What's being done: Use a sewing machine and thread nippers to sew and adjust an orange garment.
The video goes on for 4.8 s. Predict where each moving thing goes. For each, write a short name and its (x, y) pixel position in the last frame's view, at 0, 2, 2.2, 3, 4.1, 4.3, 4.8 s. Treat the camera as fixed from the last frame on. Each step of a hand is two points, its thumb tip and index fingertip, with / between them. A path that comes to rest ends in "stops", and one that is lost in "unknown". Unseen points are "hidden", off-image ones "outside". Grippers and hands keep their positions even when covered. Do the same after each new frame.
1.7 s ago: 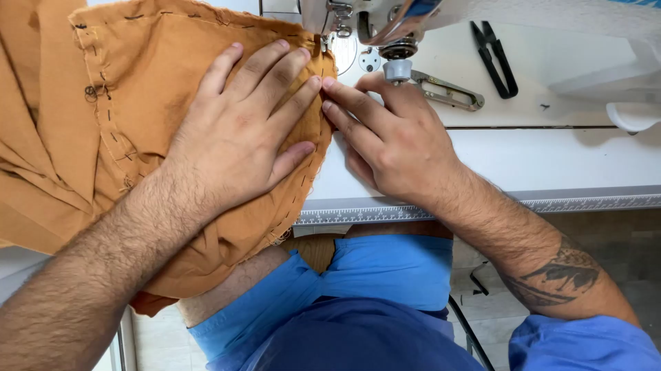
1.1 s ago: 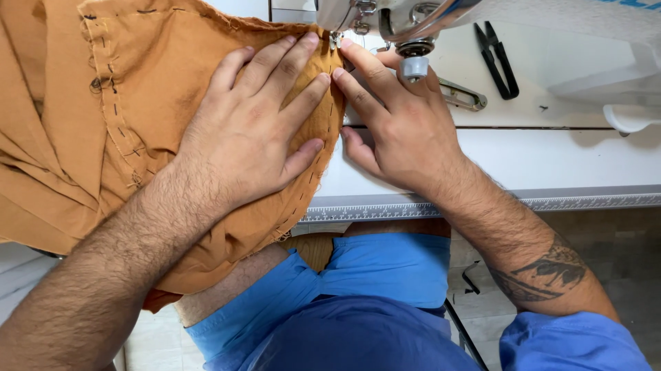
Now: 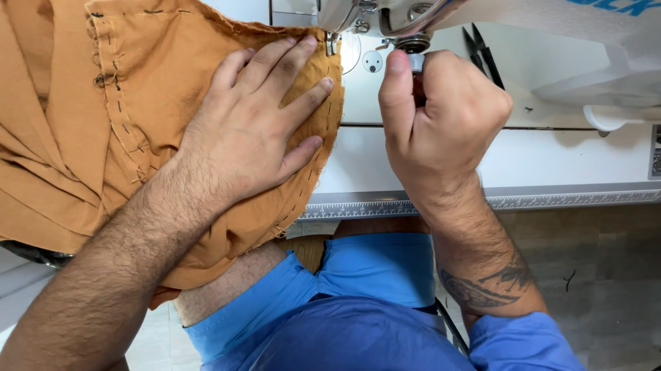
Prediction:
orange garment: (150, 124) (148, 124) (149, 127) (151, 129) (163, 127) stops
left hand: (318, 141)/(325, 81) (321, 138)/(332, 84) (322, 141)/(332, 85) stops

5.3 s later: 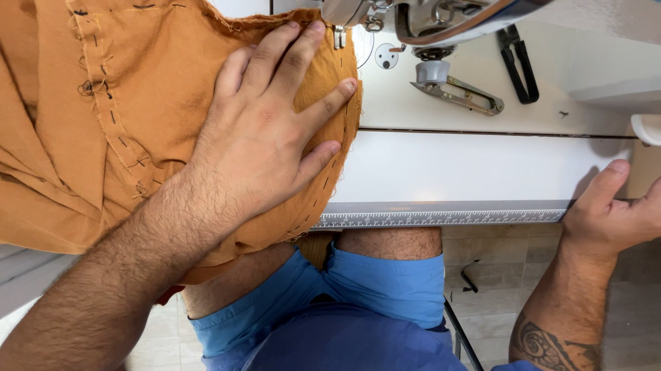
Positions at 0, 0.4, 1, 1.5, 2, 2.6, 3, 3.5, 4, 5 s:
orange garment: (160, 124) (162, 118) (158, 120) (156, 119) (153, 118) (156, 115) (154, 118) (160, 129) (181, 178) (192, 220)
left hand: (335, 142)/(348, 82) (338, 136)/(346, 74) (333, 141)/(345, 80) (337, 135)/(346, 70) (325, 146)/(321, 73) (322, 146)/(320, 73) (321, 151)/(322, 78) (322, 142)/(322, 64) (291, 291)/(293, 267) (104, 350)/(92, 345)
right hand: (621, 179)/(625, 159) (621, 176)/(625, 154) (614, 178)/(634, 141) (565, 172)/(588, 148) (355, 149)/(344, 127) (365, 147)/(356, 101) (362, 151)/(356, 107) (359, 160)/(354, 104) (310, 321)/(310, 303) (331, 307)/(318, 302)

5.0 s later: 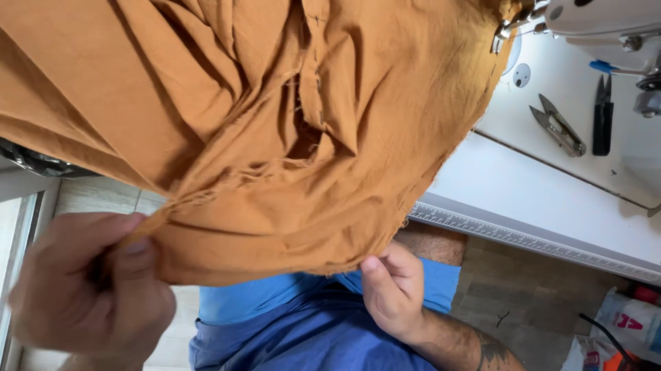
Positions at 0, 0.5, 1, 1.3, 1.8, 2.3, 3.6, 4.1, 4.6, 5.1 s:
orange garment: (263, 129) (276, 100) (316, 77) (320, 70) (307, 57) (305, 48) (325, 41) (313, 43) (305, 51) (264, 48)
left hand: (143, 243)/(132, 233) (132, 220)/(122, 211) (466, 142)/(495, 89) (455, 148)/(492, 102) (435, 142)/(451, 83) (423, 155)/(441, 83) (410, 174)/(432, 99) (424, 157)/(451, 80) (430, 144)/(463, 60) (426, 178)/(448, 94)
right hand: (370, 260)/(357, 253) (361, 258)/(342, 239) (365, 262)/(341, 264) (459, 237)/(472, 217) (474, 135)/(488, 103) (462, 147)/(480, 107) (461, 148)/(470, 132) (471, 137)/(480, 115) (473, 144)/(489, 113) (435, 189)/(438, 175)

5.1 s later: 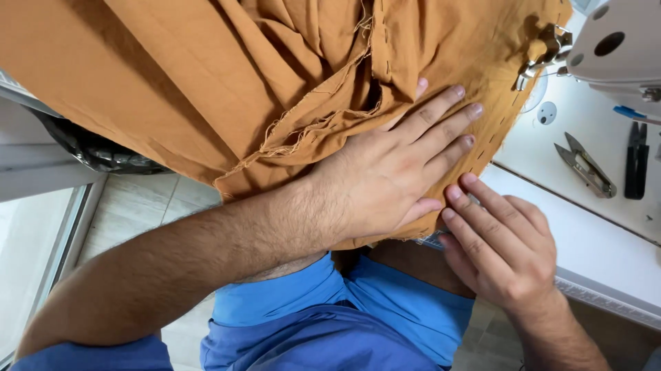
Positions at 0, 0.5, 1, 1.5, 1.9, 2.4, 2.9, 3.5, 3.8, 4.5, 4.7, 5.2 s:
orange garment: (299, 93) (304, 118) (325, 115) (326, 112) (336, 106) (334, 104) (331, 104) (336, 93) (347, 90) (334, 76) (323, 76) (338, 106)
left hand: (439, 211)/(460, 135) (429, 209)/(457, 135) (426, 207)/(467, 132) (430, 218)/(471, 131) (430, 229)/(462, 125) (424, 229)/(454, 121) (433, 216)/(463, 107) (452, 178)/(485, 67) (442, 191)/(484, 93) (442, 185)/(481, 88) (445, 179)/(487, 78) (430, 191)/(465, 119)
right hand: (447, 221)/(449, 208) (382, 269)/(389, 252) (391, 274)/(381, 269) (372, 283)/(366, 283) (468, 226)/(501, 190) (458, 205)/(474, 171) (463, 204)/(480, 161) (481, 183)/(504, 155) (477, 193)/(488, 162) (483, 191)/(494, 153) (479, 194)/(494, 157) (399, 303)/(411, 293)

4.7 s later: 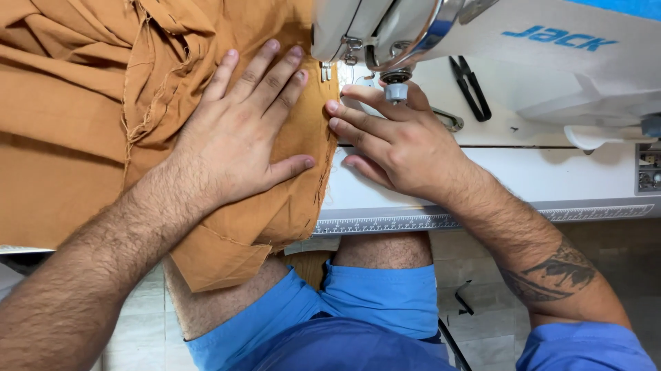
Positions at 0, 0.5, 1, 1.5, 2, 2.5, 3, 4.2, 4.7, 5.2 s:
orange garment: (155, 122) (175, 138) (194, 131) (184, 140) (174, 139) (181, 137) (176, 130) (190, 120) (200, 117) (178, 124)
left hand: (310, 160)/(297, 71) (299, 174)/(295, 107) (304, 203)/(319, 133) (320, 188)/(326, 130) (336, 211)/(307, 108) (328, 218)/(306, 110) (326, 199)/(299, 95) (302, 184)/(308, 134) (202, 202)/(202, 201) (315, 178)/(310, 109)
right hand: (349, 160)/(339, 126) (322, 279)/(325, 266) (302, 257)/(294, 256) (308, 267)/(299, 269) (335, 205)/(326, 178) (348, 204)/(333, 182) (340, 195)/(330, 169) (341, 210)/(330, 191) (347, 215)/(337, 198) (346, 184)/(331, 150)

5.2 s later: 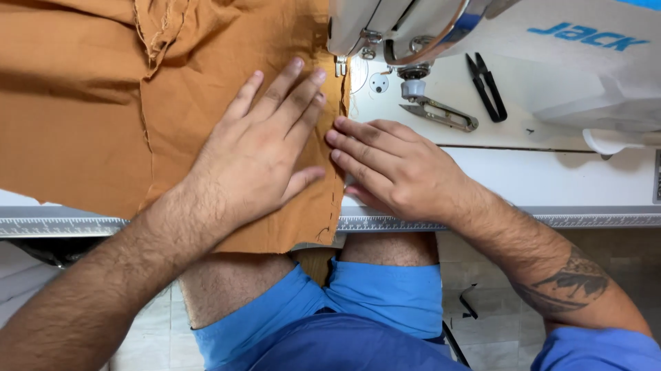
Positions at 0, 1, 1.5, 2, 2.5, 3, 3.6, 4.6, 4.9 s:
orange garment: (176, 113) (162, 97) (182, 90) (176, 89) (159, 68) (155, 50) (166, 57) (171, 45) (164, 41)
left hand: (319, 174)/(315, 101) (318, 135)/(309, 36) (320, 166)/(312, 76) (310, 162)/(310, 77) (308, 119)/(309, 36) (308, 95)/(302, 26) (320, 77)/(307, 75) (307, 99)/(303, 72) (301, 97)/(299, 67)
right hand: (351, 182)/(337, 146) (349, 149)/(337, 108) (352, 190)/(337, 171) (353, 205)/(336, 179) (345, 184)/(336, 142) (357, 146)/(356, 113) (373, 107)/(371, 90) (348, 137)/(346, 107) (349, 138)/(345, 101)

